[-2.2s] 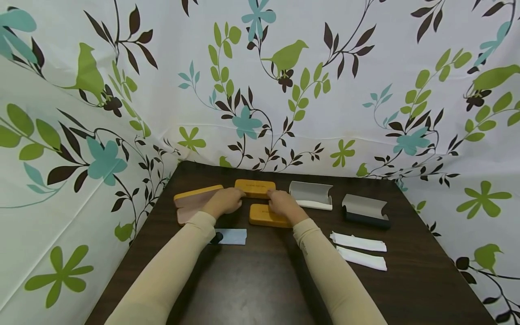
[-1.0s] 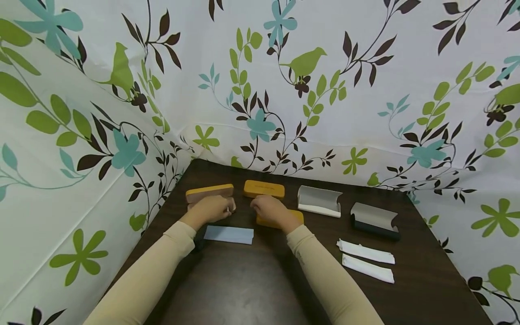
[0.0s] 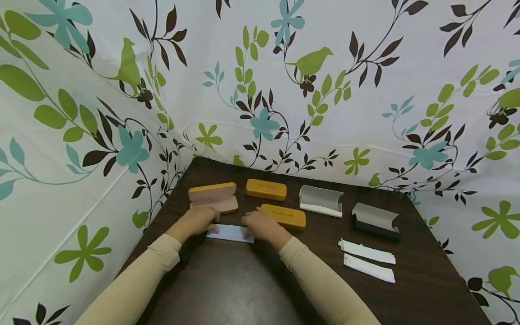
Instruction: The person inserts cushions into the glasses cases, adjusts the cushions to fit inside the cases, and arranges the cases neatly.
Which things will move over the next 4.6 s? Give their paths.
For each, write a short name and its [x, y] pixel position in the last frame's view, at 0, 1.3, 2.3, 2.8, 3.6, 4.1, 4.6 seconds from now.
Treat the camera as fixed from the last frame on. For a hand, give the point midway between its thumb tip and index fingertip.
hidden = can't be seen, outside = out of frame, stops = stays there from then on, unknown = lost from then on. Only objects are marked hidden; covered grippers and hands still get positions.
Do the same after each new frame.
light blue folded cloth: [230, 233] [227, 232] [224, 218] [221, 215] stops
left hand: [212, 233] [204, 232] [204, 218] [201, 217] stops
right hand: [241, 237] [241, 236] [236, 218] [236, 215] [233, 209] stops

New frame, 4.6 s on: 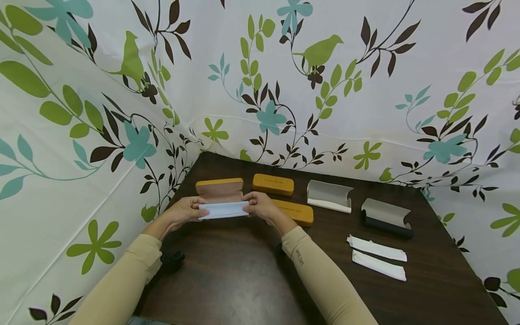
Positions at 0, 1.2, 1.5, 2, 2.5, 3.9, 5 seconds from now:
light blue folded cloth: [223, 210] [223, 204] [223, 202] [221, 201] stops
left hand: [204, 212] [202, 203] [201, 201] [200, 200] [196, 196] [187, 191] [196, 191]
right hand: [239, 206] [239, 199] [238, 195] [237, 197] [236, 196] [235, 191] [229, 192]

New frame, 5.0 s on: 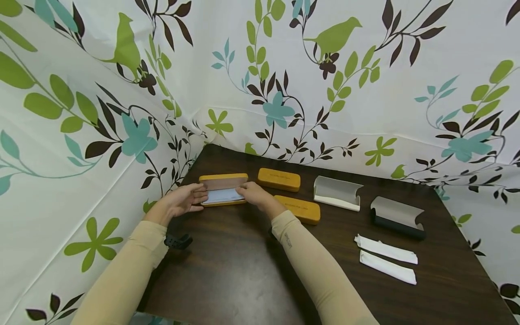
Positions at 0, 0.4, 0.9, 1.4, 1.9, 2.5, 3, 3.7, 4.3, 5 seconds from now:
yellow glasses case: [223, 189] [223, 189] [224, 190] [223, 191] [224, 195] [225, 197] [226, 198] [227, 197] [231, 198] [236, 205]
left hand: [199, 187] [201, 181] [204, 178] [203, 183] [203, 191] [202, 202] [202, 206] [204, 205] [213, 195] [238, 188]
right hand: [233, 188] [242, 179] [235, 178] [236, 183] [237, 188] [238, 200] [237, 205] [238, 204] [245, 198] [267, 193]

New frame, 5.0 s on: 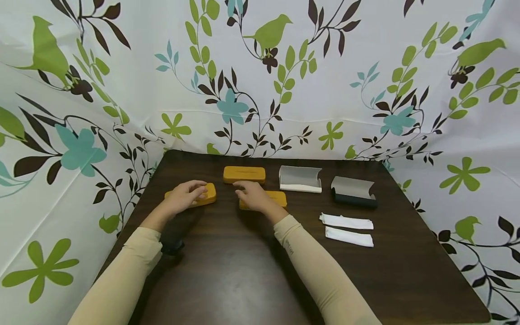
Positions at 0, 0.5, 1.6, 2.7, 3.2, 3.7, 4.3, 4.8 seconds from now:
left hand: [201, 187] [230, 182] [277, 179] stops
right hand: [230, 188] [260, 187] [342, 203] [370, 223] [365, 225] [364, 220] stops

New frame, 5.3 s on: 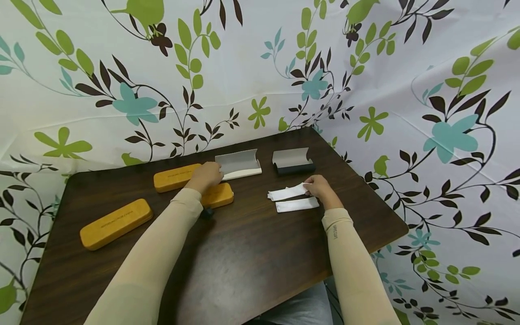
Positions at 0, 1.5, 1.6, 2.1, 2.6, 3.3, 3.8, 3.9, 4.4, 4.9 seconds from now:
white folded cloth: [288, 192] [288, 192] [288, 192] [286, 191] [281, 190] [277, 186] [264, 185] [261, 185] [250, 183] [244, 180]
left hand: [217, 169] [270, 197] [270, 197] [265, 196] [262, 194] [258, 188] [246, 184] [243, 184] [231, 182] [224, 179]
right hand: [304, 185] [304, 186] [304, 186] [303, 186] [299, 184] [295, 182] [283, 181] [280, 181] [269, 179] [262, 178]

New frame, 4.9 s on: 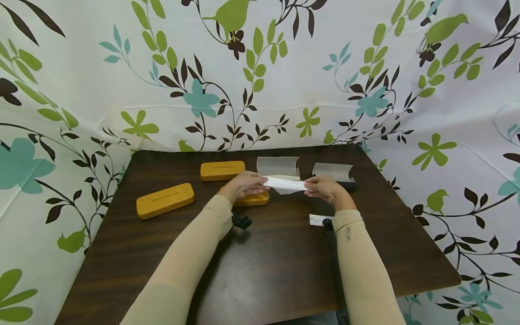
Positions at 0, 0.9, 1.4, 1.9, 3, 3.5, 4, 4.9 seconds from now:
white folded cloth: [285, 185] [276, 182] [270, 181] [273, 175] [277, 169] [277, 173] [277, 174] hidden
left hand: [266, 181] [257, 178] [249, 177] [251, 171] [258, 166] [257, 169] [260, 174] [262, 181]
right hand: [303, 186] [294, 183] [288, 181] [289, 174] [294, 166] [292, 168] [293, 175] [285, 183]

